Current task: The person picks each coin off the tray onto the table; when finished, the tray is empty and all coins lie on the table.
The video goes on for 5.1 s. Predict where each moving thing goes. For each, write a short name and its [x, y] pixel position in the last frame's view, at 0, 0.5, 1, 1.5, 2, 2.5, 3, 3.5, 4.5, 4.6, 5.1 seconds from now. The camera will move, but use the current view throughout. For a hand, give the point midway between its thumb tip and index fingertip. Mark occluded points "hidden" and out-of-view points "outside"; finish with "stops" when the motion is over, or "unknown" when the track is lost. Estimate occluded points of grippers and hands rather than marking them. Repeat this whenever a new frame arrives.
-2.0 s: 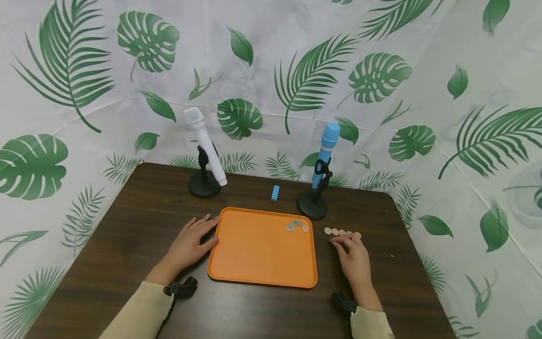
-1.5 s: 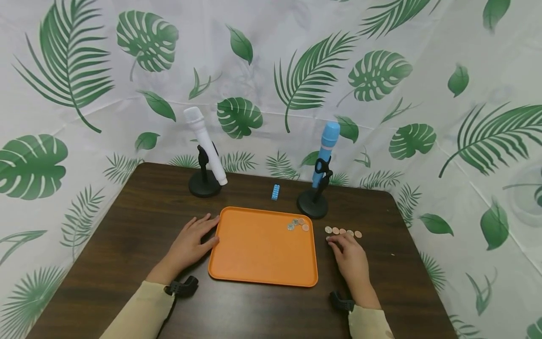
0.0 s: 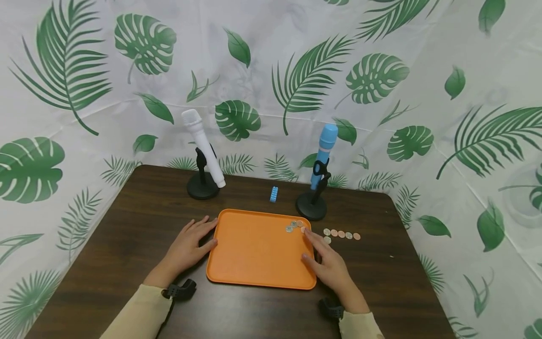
pink round coin: [303, 230] [302, 237] [300, 249] [300, 251] [300, 254] hidden hidden hidden [335, 241] stops
right hand: [305, 243] [301, 248] [302, 251] [301, 252] [302, 255] [303, 255] [312, 244] [340, 237] [341, 242] stops

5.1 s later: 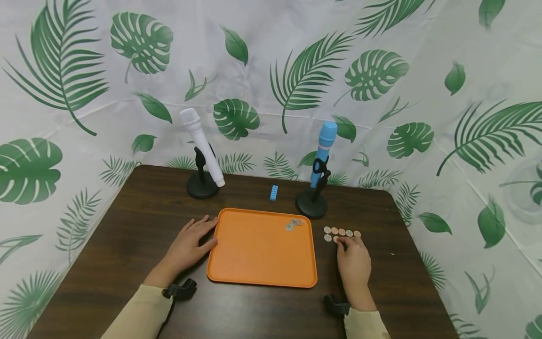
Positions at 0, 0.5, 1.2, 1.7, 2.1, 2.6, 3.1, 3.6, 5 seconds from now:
peach round coin: [299, 222] [299, 222] [299, 223] [297, 226] [295, 237] [306, 235] [316, 233] hidden [347, 239]
right hand: [340, 241] [336, 235] [298, 232] [297, 234] [298, 238] [297, 241] [317, 234] [352, 233] [353, 240]

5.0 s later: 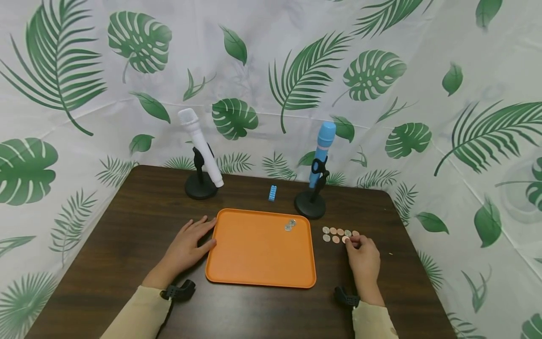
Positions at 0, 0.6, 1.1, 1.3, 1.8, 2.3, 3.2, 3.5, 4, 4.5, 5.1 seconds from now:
gray-green round coin: [288, 228] [288, 228] [288, 228] [288, 228] [288, 228] [288, 228] [288, 228] [286, 229] [289, 245] hidden hidden
right hand: [352, 240] [349, 240] [349, 241] [349, 241] [349, 240] [322, 233] [290, 240] [290, 241] [291, 247] [291, 246] [334, 233]

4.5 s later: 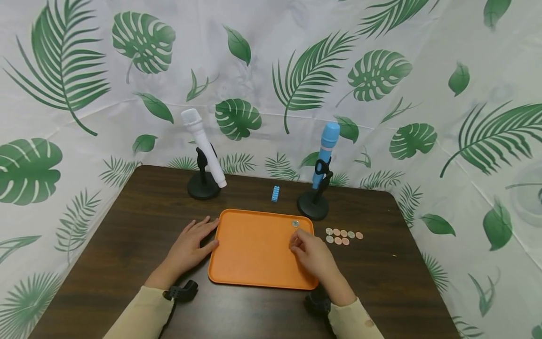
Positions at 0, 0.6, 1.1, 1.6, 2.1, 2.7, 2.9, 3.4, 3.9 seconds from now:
gray-green round coin: hidden hidden [363, 238] [366, 241] [357, 242] stops
right hand: [294, 247] [338, 235] [368, 239] [372, 240] [364, 243] [360, 243] [359, 243] [364, 241] [364, 236]

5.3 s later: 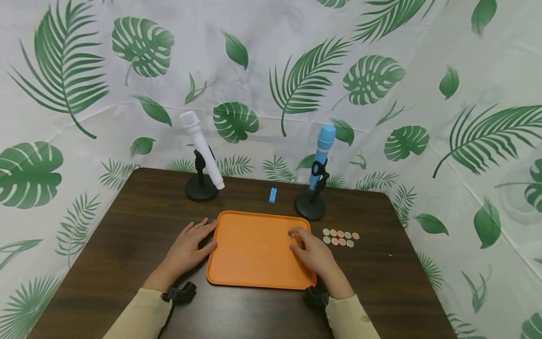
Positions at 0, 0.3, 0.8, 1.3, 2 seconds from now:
gray patterned round coin: [292, 234] [295, 244] [295, 245] [328, 244] [371, 241]
right hand: [291, 241] [293, 244] [295, 246] [295, 248] [374, 240]

